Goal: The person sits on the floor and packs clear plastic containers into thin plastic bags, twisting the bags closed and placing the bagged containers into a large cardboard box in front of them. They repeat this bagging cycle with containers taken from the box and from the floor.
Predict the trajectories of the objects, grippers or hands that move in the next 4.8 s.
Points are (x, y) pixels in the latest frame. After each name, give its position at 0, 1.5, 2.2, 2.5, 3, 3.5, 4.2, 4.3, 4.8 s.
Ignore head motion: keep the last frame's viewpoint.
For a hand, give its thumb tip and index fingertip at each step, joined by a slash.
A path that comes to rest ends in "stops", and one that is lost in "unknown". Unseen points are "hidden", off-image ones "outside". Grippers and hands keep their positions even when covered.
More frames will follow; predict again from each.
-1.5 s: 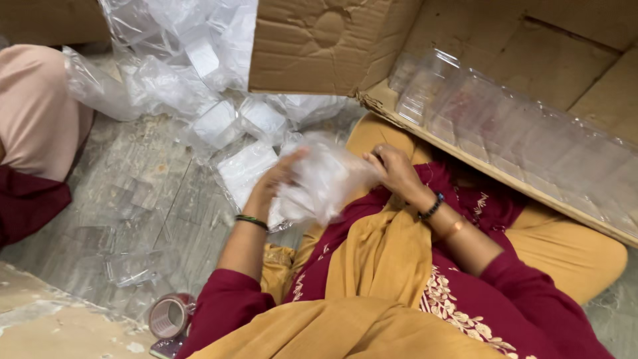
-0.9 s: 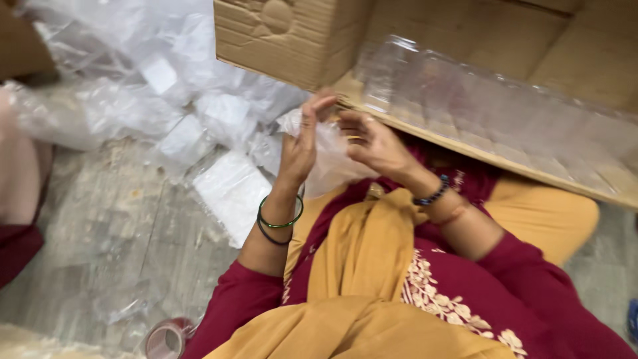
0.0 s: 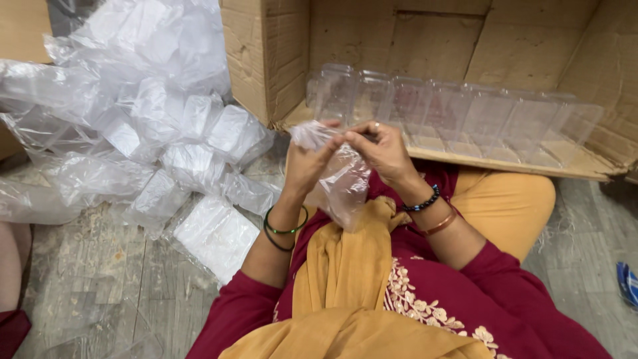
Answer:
clear plastic container: hidden (333, 118) (298, 167) (303, 157) (314, 177) (317, 166) (235, 126) (212, 122) (192, 117)
thin clear plastic bag: (341, 175) (318, 141) (276, 178) (276, 170) (289, 185) (314, 167) (231, 127) (210, 123) (190, 117)
left hand: (335, 137)/(335, 133) (307, 95)/(312, 94) (299, 152)/(307, 150) (297, 138)/(301, 137) (294, 152)/(294, 151) (286, 154)/(288, 157) (228, 137)/(242, 145) (216, 122)/(223, 149) (286, 131)/(295, 119)
right hand: (352, 139)/(349, 133) (359, 98)/(360, 92) (334, 158)/(338, 174) (344, 157)/(345, 154) (340, 166)/(341, 153) (338, 181)/(341, 155) (273, 162)/(281, 136) (288, 168)/(293, 140) (307, 141)/(300, 133)

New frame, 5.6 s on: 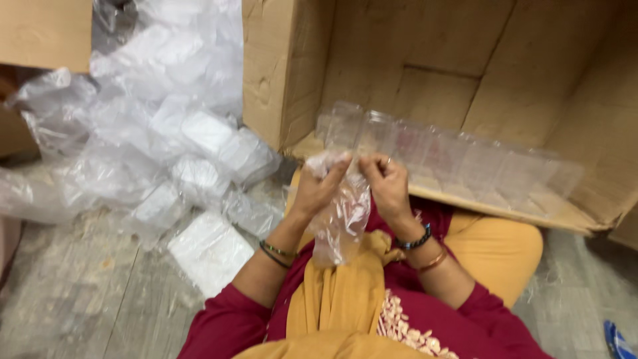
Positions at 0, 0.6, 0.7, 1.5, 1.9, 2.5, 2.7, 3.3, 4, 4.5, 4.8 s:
clear plastic container: hidden (372, 146) (368, 143) (320, 229) (211, 136) (195, 112) stops
clear plastic container: hidden hidden hidden hidden hidden hidden hidden hidden (407, 150) (399, 154) (336, 173)
thin clear plastic bag: (341, 209) (347, 150) (350, 136) (325, 236) (209, 140) (195, 114) stops
thin clear plastic bag: hidden hidden hidden hidden hidden (288, 170) (310, 165) (344, 194) (397, 223) (400, 159) (335, 181)
left hand: (346, 158)/(343, 170) (344, 140)/(347, 134) (354, 126)/(354, 120) (305, 210)/(314, 214) (183, 133)/(196, 140) (258, 132)/(281, 122) (291, 133)/(313, 130) (343, 159)/(343, 157) (344, 189)/(348, 190) (384, 126)/(384, 127) (313, 147)/(315, 153)
right hand: (364, 157)/(360, 164) (397, 147)/(398, 138) (393, 134)/(394, 131) (319, 196)/(319, 194) (306, 188)/(307, 179) (298, 168)/(299, 163) (322, 169)/(324, 148) (362, 156)/(358, 154) (416, 200)/(412, 197) (422, 134)/(421, 140) (365, 164)/(365, 166)

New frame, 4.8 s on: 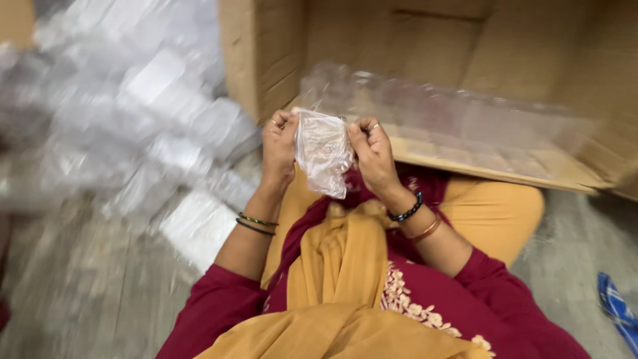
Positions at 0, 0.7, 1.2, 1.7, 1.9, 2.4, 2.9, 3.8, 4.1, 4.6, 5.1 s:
flat packet of plastic bags: (199, 227) (199, 227) (199, 227) (199, 227) (199, 227) (199, 227) (199, 227) (221, 202) (188, 174) (273, 167) (282, 167)
clear plastic container: (323, 143) (318, 164) (307, 172) (234, 191) (228, 178) (170, 150) (159, 148) stops
thin clear plastic bag: (323, 152) (333, 182) (300, 177) (229, 193) (224, 179) (170, 150) (159, 148) stops
left hand: (297, 116)/(300, 122) (300, 147)/(298, 152) (305, 162)/(301, 162) (251, 205)/(254, 204) (242, 172)/(254, 170) (202, 99)/(224, 104) (212, 149)/(215, 151) (222, 192)/(219, 189) (197, 165)/(200, 161) (253, 163)/(285, 157) (261, 165)/(288, 159)
right hand: (354, 130)/(355, 133) (341, 156)/(341, 153) (324, 194)/(313, 140) (241, 180)/(262, 164) (246, 172)/(273, 152) (238, 155)/(264, 143) (248, 164)/(262, 151) (245, 196)/(242, 192) (238, 181)/(235, 175) (295, 195)/(287, 184) (294, 197)/(292, 193)

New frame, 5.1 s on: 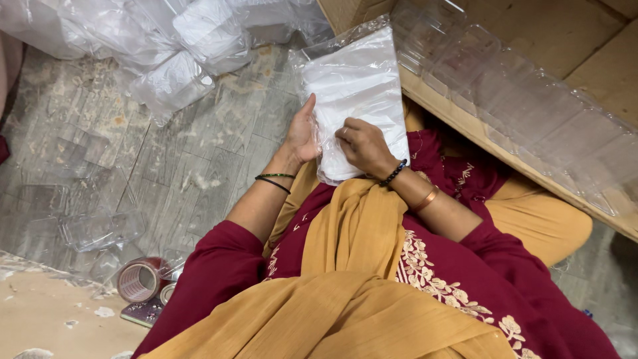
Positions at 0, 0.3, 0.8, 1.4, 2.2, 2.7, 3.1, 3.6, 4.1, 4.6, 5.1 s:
flat packet of plastic bags: (353, 103) (354, 101) (355, 99) (355, 108) (254, 161) stops
bunch of thin plastic bags: hidden hidden hidden hidden (436, 116) (463, 112) (452, 108) (421, 103) (401, 114) (425, 115) (427, 116)
left hand: (314, 93)/(344, 98) (316, 105)/(343, 104) (337, 126)/(337, 115) (327, 91)/(331, 106) (357, 116)/(366, 63) (481, 78)/(483, 73) (466, 65)/(472, 64) (434, 31)/(444, 39) (419, 13)/(420, 14) (453, 94)/(444, 117) (437, 15)/(430, 57)
right hand: (340, 140)/(339, 136) (353, 129)/(358, 129) (397, 103)/(395, 101) (367, 120)/(364, 121) (470, 123)/(465, 127) (505, 137)/(480, 116) (448, 115)/(447, 103) (405, 118)/(399, 116) (399, 134)/(388, 129) (422, 137)/(411, 139) (433, 146)/(422, 145)

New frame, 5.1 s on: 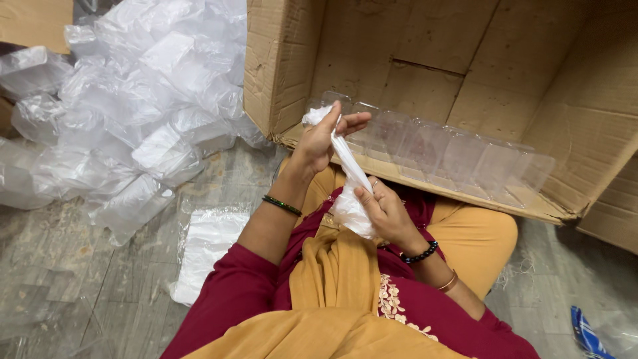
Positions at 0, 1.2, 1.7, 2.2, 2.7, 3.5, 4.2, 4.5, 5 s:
bunch of thin plastic bags: (349, 172) (376, 155) (381, 141) (374, 136) (388, 126) (387, 140) (373, 145) (358, 173) (339, 182)
left hand: (331, 103)/(336, 130) (292, 97)/(324, 110) (358, 147)/(365, 157) (375, 130)/(383, 125) (387, 141)/(386, 135) (379, 117)/(382, 118) (368, 132)/(371, 124) (357, 139)/(371, 145) (344, 159)/(344, 158)
right hand: (358, 192)/(353, 194) (386, 180)/(380, 187) (382, 160)/(380, 156) (373, 161)/(374, 160) (391, 149)/(403, 150) (393, 140)/(395, 133) (376, 148)/(370, 148) (368, 161)/(358, 169) (354, 161)/(357, 153)

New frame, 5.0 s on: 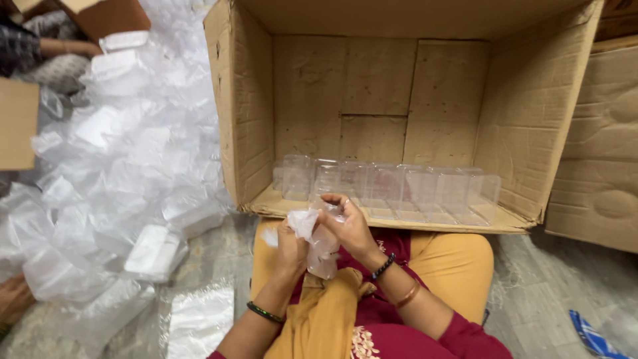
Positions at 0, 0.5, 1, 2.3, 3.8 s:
bunch of thin plastic bags: (314, 237) (310, 247) (312, 249) (348, 209) (168, 248)
clear plastic container: hidden hidden hidden (381, 199) (174, 198)
thin clear plastic bag: hidden hidden (321, 262) (372, 210) (172, 203)
left hand: (315, 214)/(315, 212) (316, 222)/(314, 223) (320, 225)/(318, 225) (366, 177)/(369, 174) (160, 202)/(154, 208)
right hand: (323, 215)/(325, 206) (324, 220)/(322, 221) (329, 222)/(328, 230) (403, 186)/(406, 179) (285, 226)/(287, 212)

